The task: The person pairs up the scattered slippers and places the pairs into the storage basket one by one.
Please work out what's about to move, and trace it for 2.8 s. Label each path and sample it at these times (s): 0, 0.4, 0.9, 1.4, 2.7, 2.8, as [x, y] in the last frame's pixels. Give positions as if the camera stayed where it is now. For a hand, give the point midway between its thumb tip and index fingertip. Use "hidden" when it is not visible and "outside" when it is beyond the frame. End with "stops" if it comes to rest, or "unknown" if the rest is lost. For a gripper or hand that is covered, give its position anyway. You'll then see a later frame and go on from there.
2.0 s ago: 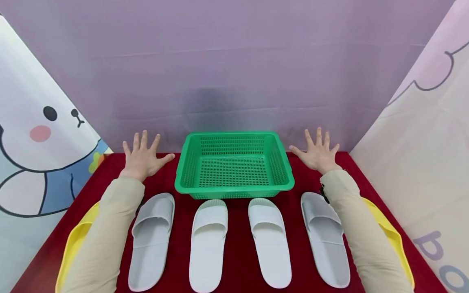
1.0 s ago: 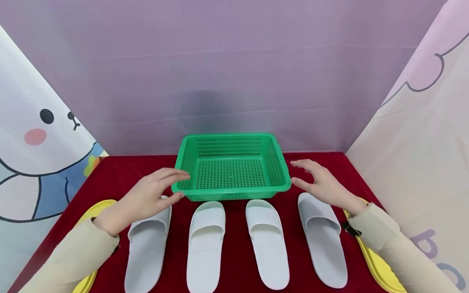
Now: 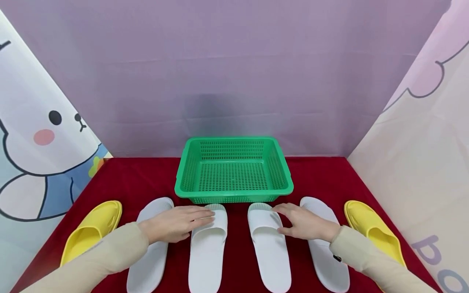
white slipper: [270, 247] [270, 247] [269, 246] [270, 245] [278, 245] [280, 244]
left hand: [201, 225] [213, 227] [215, 231] [213, 233] [199, 231] [197, 228]
right hand: [274, 222] [264, 220] [261, 221] [261, 221] [289, 220] [291, 220]

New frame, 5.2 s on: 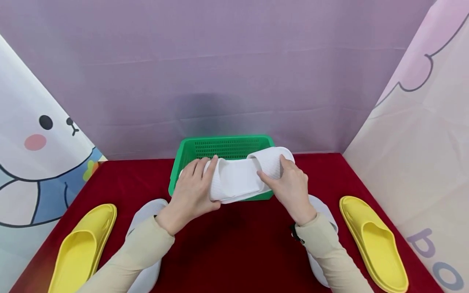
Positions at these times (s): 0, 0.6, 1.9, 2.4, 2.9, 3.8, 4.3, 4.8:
white slipper: [227, 179] [228, 176] [228, 187] [230, 191] [229, 192] [228, 192] [228, 193] [231, 186]
white slipper: [262, 174] [255, 172] [252, 189] [254, 192] [250, 194] [247, 195] [246, 196] [251, 194]
left hand: [217, 179] [221, 176] [217, 186] [220, 189] [222, 190] [225, 193] [226, 194] [219, 196]
right hand: [268, 165] [260, 163] [254, 188] [256, 192] [251, 194] [247, 196] [247, 196] [255, 192]

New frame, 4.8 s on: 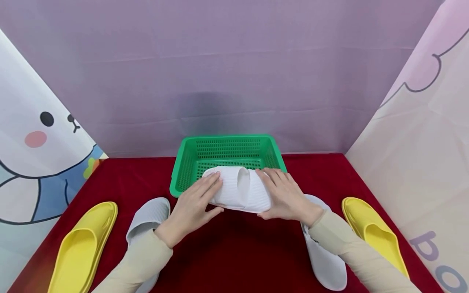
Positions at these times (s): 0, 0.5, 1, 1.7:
white slipper: [233, 186] [242, 178] [243, 177] [238, 151]
white slipper: [253, 194] [262, 187] [264, 185] [257, 159]
left hand: [220, 196] [179, 176] [176, 174] [175, 175]
right hand: [256, 192] [266, 186] [267, 184] [259, 157]

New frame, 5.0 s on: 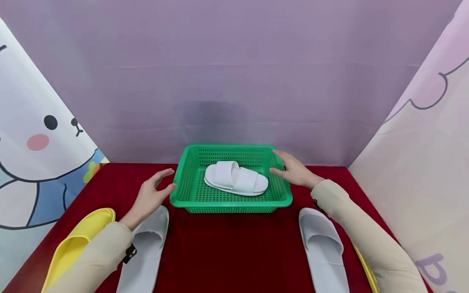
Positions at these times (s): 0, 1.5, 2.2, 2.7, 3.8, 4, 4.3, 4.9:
light gray slipper: [145, 251] [145, 251] [142, 252] [144, 251] [156, 209] [161, 201] [174, 183] [196, 177]
light gray slipper: [324, 253] [324, 253] [324, 253] [325, 251] [322, 213] [319, 206] [310, 191] [296, 179]
left hand: [173, 177] [143, 237] [148, 237] [145, 240] [135, 205] [140, 199] [150, 187] [172, 181]
right hand: [270, 160] [315, 232] [316, 229] [319, 225] [336, 190] [335, 183] [332, 175] [315, 169]

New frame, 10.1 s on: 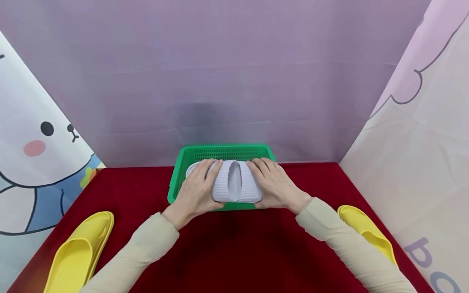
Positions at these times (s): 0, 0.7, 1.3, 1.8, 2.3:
light gray slipper: [226, 180] [232, 177] [238, 164] [232, 165] [229, 168]
light gray slipper: [247, 181] [253, 181] [260, 172] [253, 174] [249, 175]
left hand: [223, 182] [205, 186] [172, 180] stops
right hand: [250, 184] [257, 181] [263, 171] [255, 171] [249, 174]

